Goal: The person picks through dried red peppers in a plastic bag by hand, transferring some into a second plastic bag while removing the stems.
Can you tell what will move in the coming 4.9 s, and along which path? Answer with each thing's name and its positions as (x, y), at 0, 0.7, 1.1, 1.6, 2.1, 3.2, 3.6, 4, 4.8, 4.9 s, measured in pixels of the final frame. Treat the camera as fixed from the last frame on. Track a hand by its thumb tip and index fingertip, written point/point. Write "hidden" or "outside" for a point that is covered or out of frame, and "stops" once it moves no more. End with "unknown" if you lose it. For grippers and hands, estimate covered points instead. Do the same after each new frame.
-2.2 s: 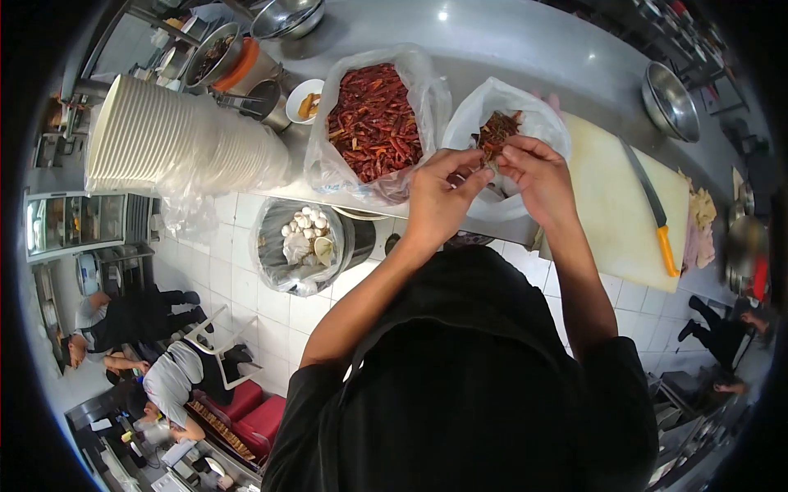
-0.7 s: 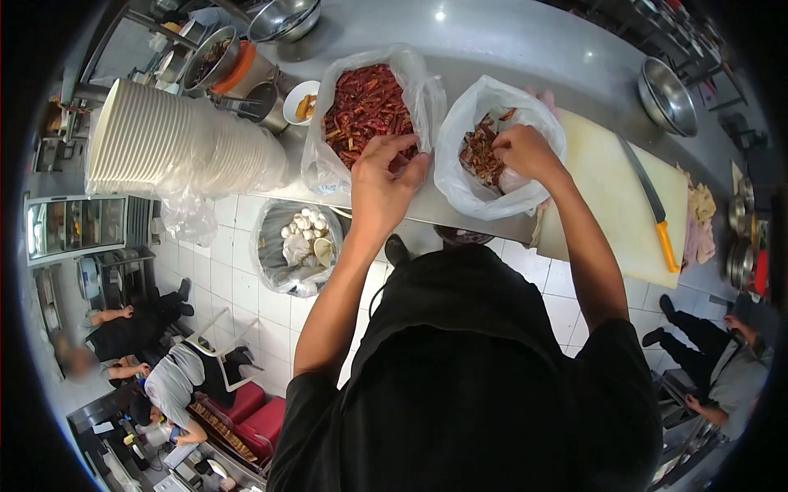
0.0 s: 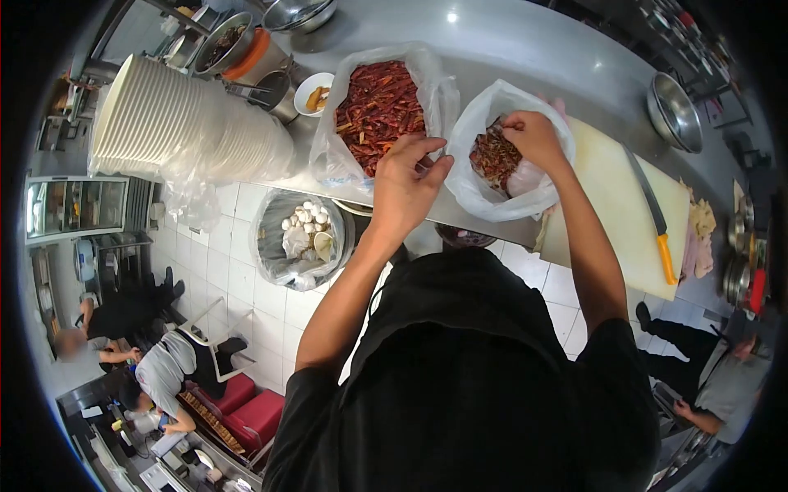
dried red pepper: (497, 124) (469, 150) hidden hidden hidden hidden hidden hidden hidden hidden
dried red pepper: hidden hidden hidden (503, 125) hidden (415, 193) (253, 296) (227, 312) hidden hidden
left hand: (448, 162)/(442, 144) (458, 153)/(456, 143) (389, 117)/(380, 104) (446, 150)/(444, 129) (495, 164)/(500, 148) (406, 200)/(407, 191) (248, 302)/(250, 292) (224, 316)/(223, 308) (403, 132)/(401, 114) (408, 141)/(405, 125)
right hand: (506, 134)/(504, 125) (521, 146)/(514, 137) (509, 136)/(509, 130) (506, 129)/(501, 123) (502, 146)/(493, 144) (429, 193)/(421, 187) (267, 273)/(261, 270) (276, 286)/(272, 279) (529, 166)/(523, 158) (529, 154)/(520, 144)

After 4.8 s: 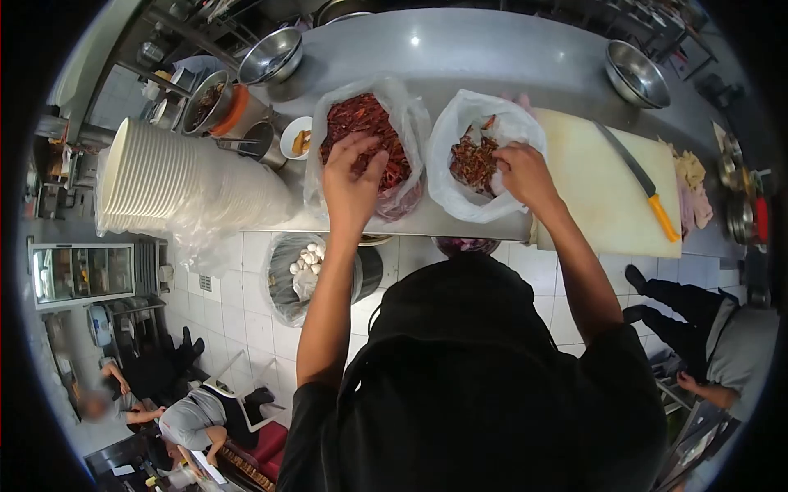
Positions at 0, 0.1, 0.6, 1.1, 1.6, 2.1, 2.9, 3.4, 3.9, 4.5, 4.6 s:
dried red pepper: hidden hidden hidden (451, 146) (364, 132) hidden hidden hidden hidden hidden hidden
dried red pepper: hidden hidden hidden hidden hidden hidden (454, 153) (440, 173) hidden hidden hidden
left hand: (380, 156)/(375, 141) (386, 163)/(380, 150) (407, 171)/(403, 157) (453, 158)/(447, 150) (361, 137)/(360, 136) (359, 148)/(353, 142) (452, 168)/(448, 162) (435, 183)/(435, 177) (381, 153)/(376, 145) (270, 169)/(262, 161) (288, 192)/(282, 183)
right hand: (505, 163)/(497, 157) (503, 152)/(493, 145) (493, 132)/(484, 126) (459, 146)/(453, 139) (489, 153)/(487, 148) (485, 152)/(485, 149) (466, 162)/(462, 153) (449, 174)/(447, 171) (468, 123)/(465, 121) (372, 242)/(352, 242) (433, 186)/(412, 180)

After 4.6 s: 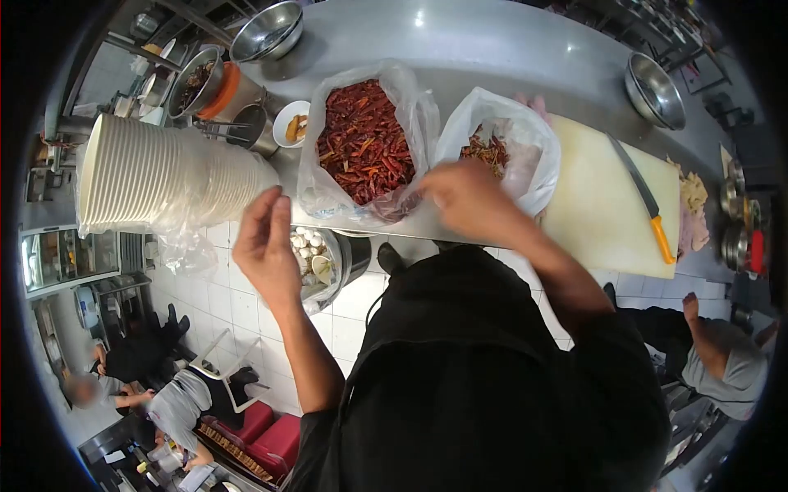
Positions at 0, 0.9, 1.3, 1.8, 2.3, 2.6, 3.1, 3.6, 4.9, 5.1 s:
dried red pepper: hidden hidden (469, 179) (447, 189) hidden hidden hidden hidden hidden hidden
left hand: (283, 201)/(276, 189) (437, 192)/(432, 177) (466, 190)/(464, 171) (439, 196)/(440, 185) (357, 147)/(344, 132) (210, 239)/(225, 217) (246, 308)/(247, 298) (306, 271)/(306, 258) (366, 160)/(362, 150) (354, 158)/(343, 141)
right hand: (442, 199)/(420, 190) (497, 144)/(493, 140) (481, 174)/(472, 163) (456, 190)/(449, 184) (463, 152)/(458, 146) (374, 200)/(372, 192) (474, 171)/(467, 162) (488, 179)/(487, 164) (515, 151)/(504, 137) (501, 167)/(494, 138)

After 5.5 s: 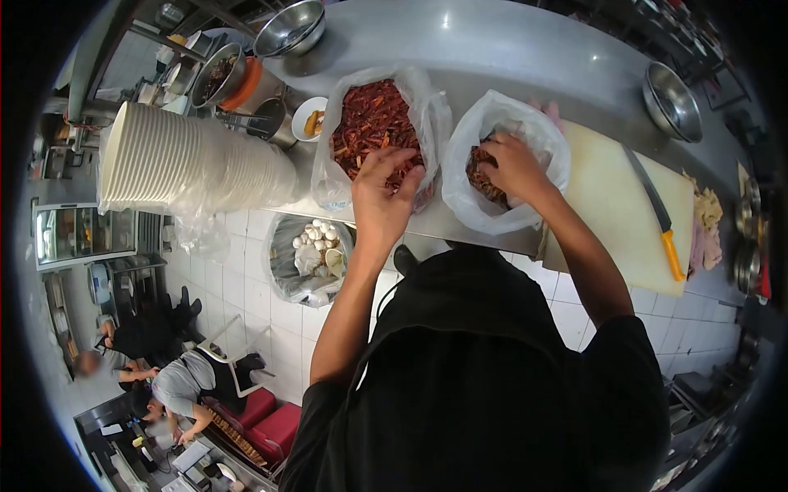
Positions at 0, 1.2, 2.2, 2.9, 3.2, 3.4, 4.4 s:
dried red pepper: hidden hidden (489, 167) (458, 181) hidden hidden hidden
left hand: (415, 171)/(410, 154) (464, 186)/(460, 170) (484, 180)/(482, 165) (449, 189)/(455, 182) (390, 152)/(384, 134) (300, 157)/(290, 140) (393, 212)/(390, 197)
right hand: (484, 168)/(481, 149) (514, 172)/(511, 164) (498, 165)/(490, 162) (470, 176)/(460, 177) (476, 141)/(469, 138) (455, 127)/(449, 118) (517, 171)/(515, 162)

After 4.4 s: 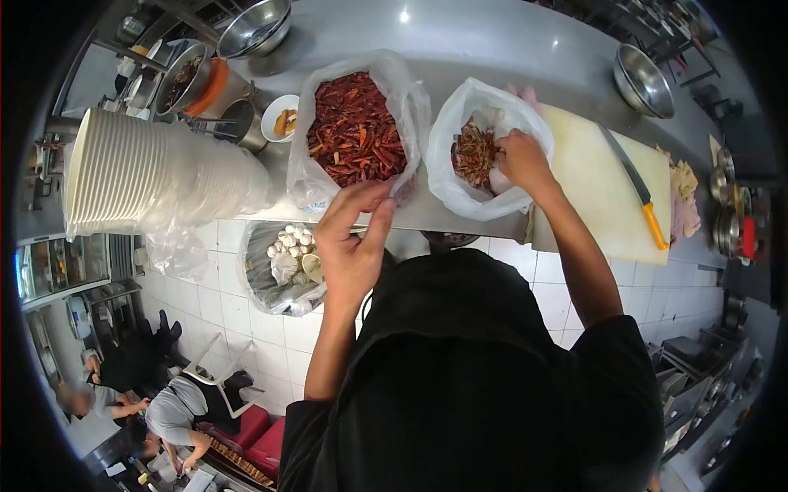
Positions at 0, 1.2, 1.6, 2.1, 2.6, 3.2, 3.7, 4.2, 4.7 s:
dried red pepper: hidden (425, 185) (311, 221) hidden hidden hidden hidden hidden hidden
left hand: (388, 205)/(384, 189) (421, 193)/(418, 183) (310, 230)/(306, 222) (464, 161)/(457, 135) (451, 158)/(452, 150) (369, 156)/(359, 138) (460, 180)/(455, 159) (467, 179)/(467, 171) (349, 135)/(341, 125)
right hand: (499, 156)/(496, 147) (492, 145)/(498, 141) (491, 138)/(493, 134) (500, 148)/(492, 142) (498, 144)/(489, 138) (492, 177)/(486, 170) (500, 171)/(495, 165) (502, 174)/(497, 169) (495, 181)/(491, 183)

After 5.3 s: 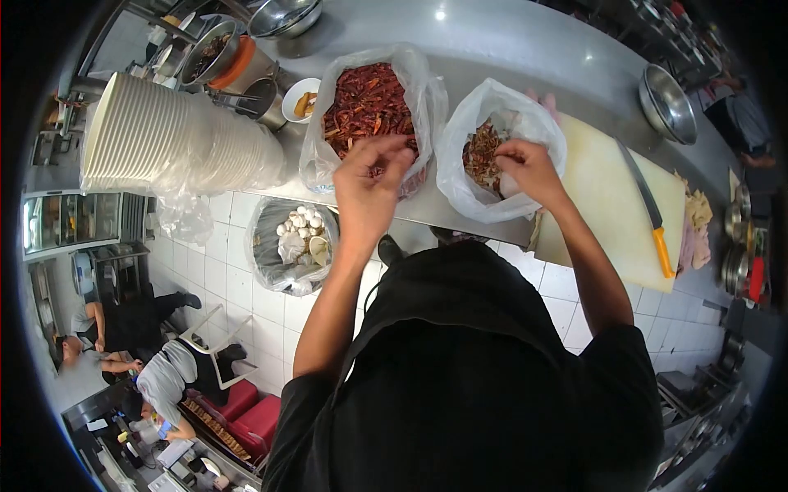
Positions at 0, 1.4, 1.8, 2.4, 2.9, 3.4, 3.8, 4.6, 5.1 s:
dried red pepper: hidden hidden (493, 146) (439, 141) (377, 124) hidden hidden hidden hidden
dried red pepper: hidden hidden hidden hidden hidden (501, 155) (447, 151) hidden hidden
left hand: (406, 157)/(403, 142) (356, 125)/(345, 111) (451, 163)/(444, 143) (435, 154)/(434, 144) (376, 133)/(365, 121) (483, 170)/(483, 152) (442, 160)/(441, 146) (438, 151)/(434, 137) (447, 162)/(445, 149)
right hand: (499, 161)/(494, 154) (489, 168)/(481, 165) (497, 153)/(492, 144) (501, 153)/(497, 149) (491, 162)/(491, 156) (509, 156)/(502, 155) (493, 161)/(493, 157) (494, 162)/(500, 159) (499, 159)/(505, 157)

